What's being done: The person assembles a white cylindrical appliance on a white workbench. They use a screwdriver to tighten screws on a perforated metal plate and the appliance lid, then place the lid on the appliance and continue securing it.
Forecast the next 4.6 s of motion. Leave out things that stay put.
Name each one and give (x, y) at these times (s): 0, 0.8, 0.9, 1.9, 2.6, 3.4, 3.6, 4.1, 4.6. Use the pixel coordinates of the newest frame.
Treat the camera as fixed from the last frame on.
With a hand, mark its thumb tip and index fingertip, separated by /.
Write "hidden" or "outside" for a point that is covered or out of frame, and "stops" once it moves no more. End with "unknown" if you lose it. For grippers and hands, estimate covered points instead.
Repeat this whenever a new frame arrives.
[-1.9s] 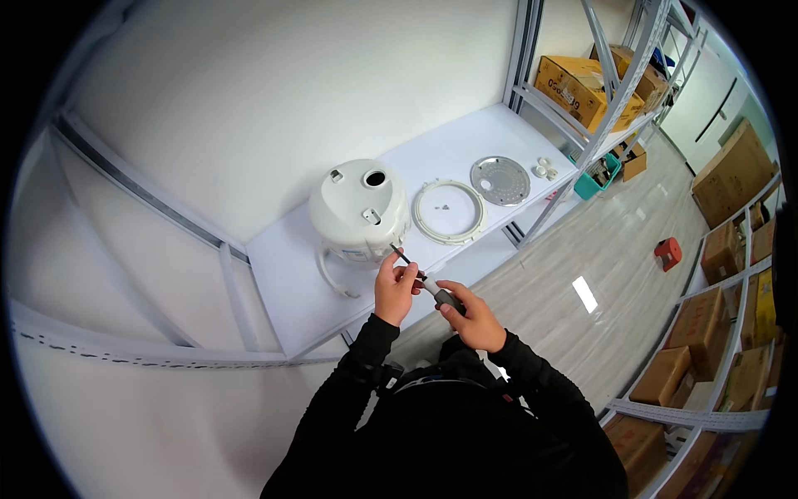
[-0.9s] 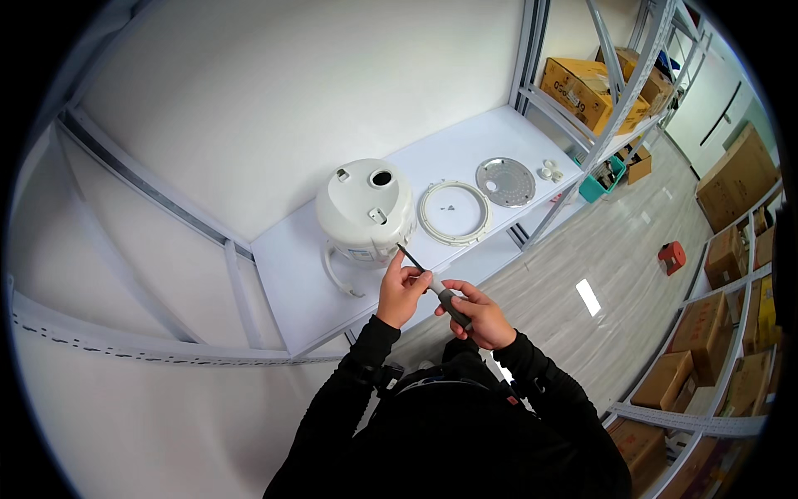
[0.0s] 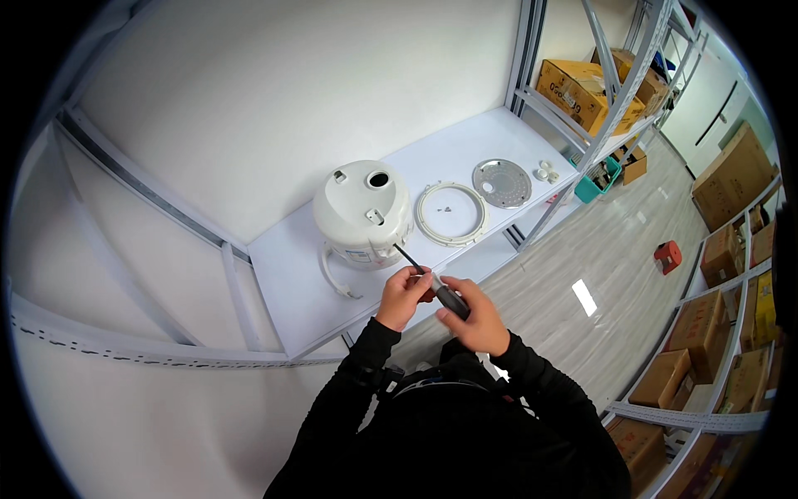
left hand: (426, 276)/(428, 270) (423, 277)/(425, 266) (423, 278)/(425, 268) (425, 282)/(429, 269) (425, 284)/(426, 271) (424, 282)/(426, 273) (425, 280)/(429, 272) (422, 281)/(428, 272) (394, 251)/(407, 252)
right hand: (445, 306)/(441, 278) (441, 308)/(434, 301) (440, 311)/(437, 297) (448, 308)/(438, 295) (446, 306)/(444, 287) (435, 317)/(441, 289) (449, 303)/(436, 296) (442, 320)/(445, 288) (449, 317)/(447, 285)

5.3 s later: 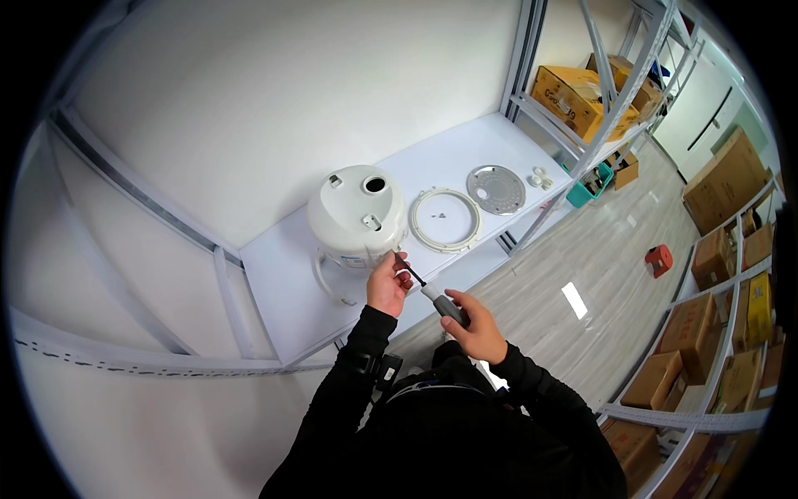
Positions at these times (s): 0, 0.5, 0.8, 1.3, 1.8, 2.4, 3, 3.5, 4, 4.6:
grey-handled screwdriver: (431, 292) (433, 286) (434, 286) (446, 289) (403, 291) (394, 296) (393, 278) (409, 207) (396, 182) (412, 176)
small screw: (395, 253) (393, 251) (393, 252) (397, 266) (329, 289) hidden hidden hidden hidden hidden
left hand: (387, 253)/(402, 256) (389, 250)/(403, 253) (388, 252)/(405, 253) (389, 265)/(398, 258) (327, 293)/(330, 286) (339, 305)/(337, 303) (348, 292)/(348, 290) (350, 290)/(345, 283) (343, 241)/(310, 240) (349, 238)/(303, 237)
right hand: (445, 319)/(444, 295) (448, 316)/(448, 289) (451, 317)/(449, 289) (467, 315)/(461, 287) (425, 310)/(419, 293) (413, 309)/(405, 293) (413, 288)/(404, 272) (419, 226)/(413, 206) (403, 208)/(398, 191) (406, 203)/(404, 183)

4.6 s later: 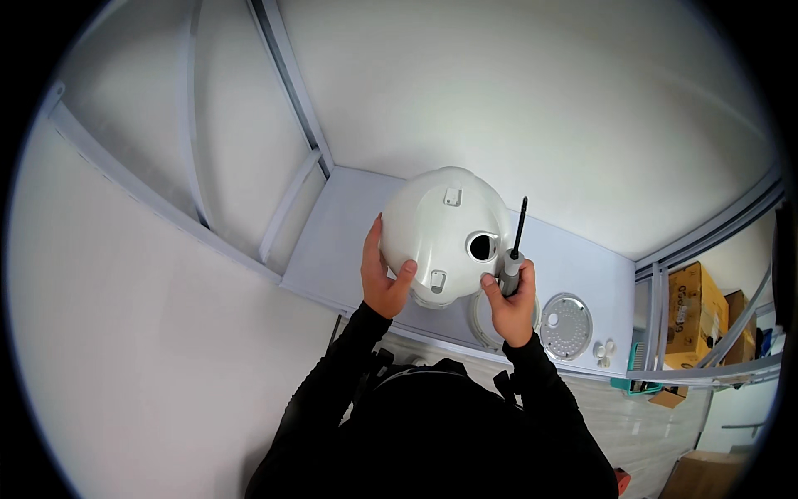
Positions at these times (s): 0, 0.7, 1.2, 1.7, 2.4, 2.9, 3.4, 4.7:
grey-handled screwdriver: (512, 262) (528, 268) (540, 257) (535, 249) (518, 243) (512, 284) (465, 302) (387, 331)
small white plastic hinge cover: (433, 302) (433, 302) (429, 300) (428, 304) (429, 304) (430, 300) (432, 305) (362, 305)
left hand: (411, 260)/(379, 220) (405, 281)/(373, 253) (448, 310)/(414, 288) (452, 301)/(414, 285) (450, 303)/(412, 286) (436, 306)/(413, 288) (420, 303)/(413, 290) (368, 313)/(367, 287)
right hand: (484, 278)/(501, 260) (488, 280)/(509, 257) (493, 279)/(513, 260) (495, 272)/(506, 236) (490, 259)/(498, 244) (480, 297)/(488, 286) (450, 314)/(456, 304) (393, 328)/(388, 319)

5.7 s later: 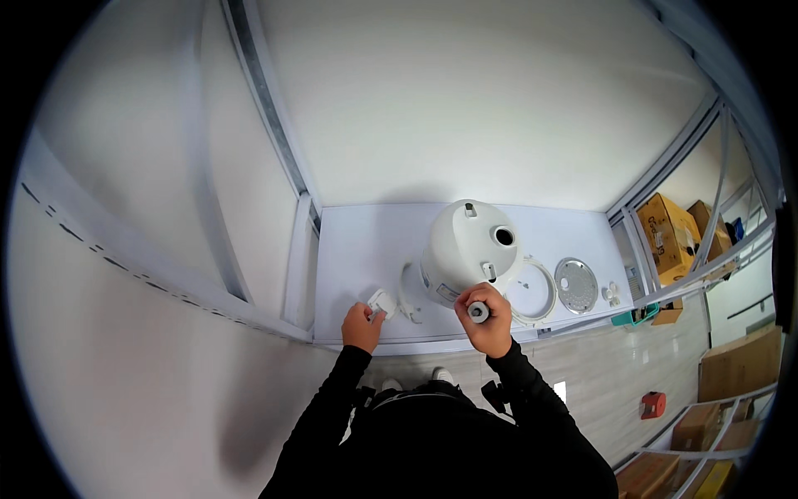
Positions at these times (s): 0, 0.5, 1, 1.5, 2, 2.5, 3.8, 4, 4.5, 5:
grey-handled screwdriver: (479, 312) (501, 299) (536, 262) (525, 252) (542, 239) (551, 259) (520, 315) (507, 321) (499, 317) (474, 334)
white appliance lid: (476, 243) (476, 243) (476, 243) (474, 247) (480, 240) (488, 266) (460, 289) (446, 293) (356, 312) (343, 289)
left hand: (382, 313)/(369, 314) (385, 323)/(375, 325) (414, 291)/(395, 282) (453, 276)/(414, 254) (457, 286)/(413, 256) (470, 306)/(436, 270) (401, 325)/(403, 293) (423, 338)/(396, 304) (362, 350)/(334, 335) (344, 320)/(325, 307)
right hand: (459, 308)/(469, 305) (478, 298)/(490, 294) (521, 281)/(524, 256) (513, 267)/(516, 244) (523, 257)/(522, 229) (536, 283)/(521, 264) (514, 309)/(511, 309) (510, 306)/(500, 307) (485, 313)/(483, 307) (466, 335)/(460, 326)

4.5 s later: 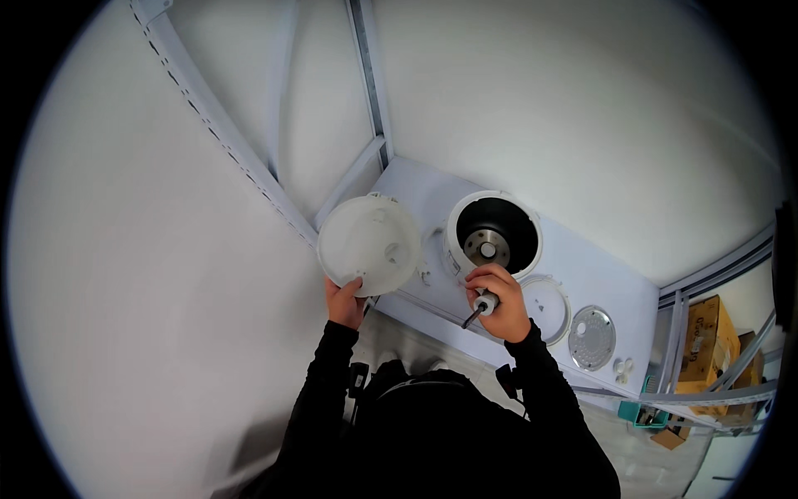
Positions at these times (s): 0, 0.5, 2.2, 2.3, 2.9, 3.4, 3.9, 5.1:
grey-handled screwdriver: (484, 306) (452, 308) (472, 252) (488, 250) (516, 248) (512, 242) (513, 243) (460, 249)
white appliance lid: (370, 245) (376, 227) (399, 209) stops
left hand: (358, 279)/(343, 257) (363, 253)/(354, 236) (387, 233)/(374, 214) (404, 234)/(401, 214) (472, 273)/(475, 233) (472, 276)/(472, 235) (471, 276)/(470, 239) (378, 253)/(381, 248)
right hand: (473, 296)/(471, 286) (446, 306)/(443, 292) (473, 268)/(510, 255) (503, 270)/(543, 262) (511, 251)/(535, 235) (502, 245)/(521, 227) (500, 245)/(518, 228) (455, 270)/(478, 264)

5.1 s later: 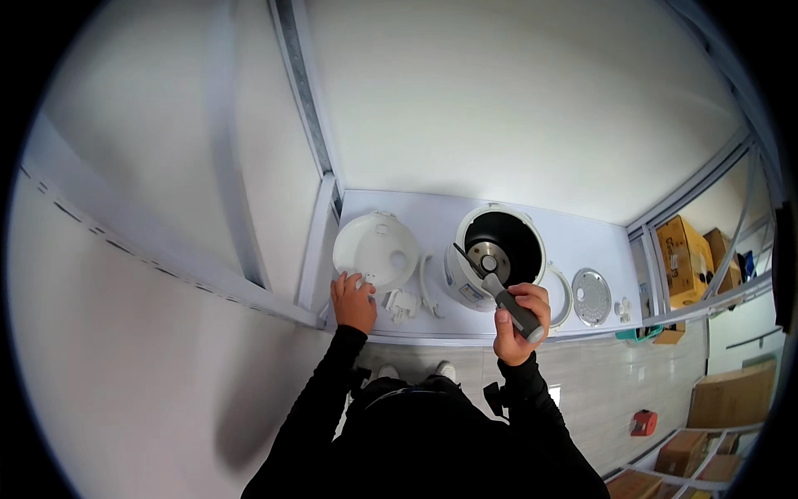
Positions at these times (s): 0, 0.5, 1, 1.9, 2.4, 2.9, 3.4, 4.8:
grey-handled screwdriver: (495, 288) (517, 311) (592, 357) (584, 347) (577, 339) (580, 333) (579, 328) (555, 273)
white appliance lid: (375, 252) (379, 249) (549, 328) (531, 341) (512, 347) (512, 338) (507, 331) (505, 240)
left hand: (369, 299)/(371, 293) (382, 290)/(382, 285) (508, 374)/(505, 358) (487, 327)/(480, 291) (481, 338)/(474, 308) (479, 333)/(470, 300) (478, 312)/(479, 293) (493, 289)/(437, 234)
right hand: (498, 310)/(519, 297) (512, 339)/(537, 326) (592, 355)/(610, 351) (559, 355)/(574, 346) (551, 353)/(565, 344) (552, 345)/(567, 337) (552, 344)/(566, 333) (542, 250)/(543, 234)

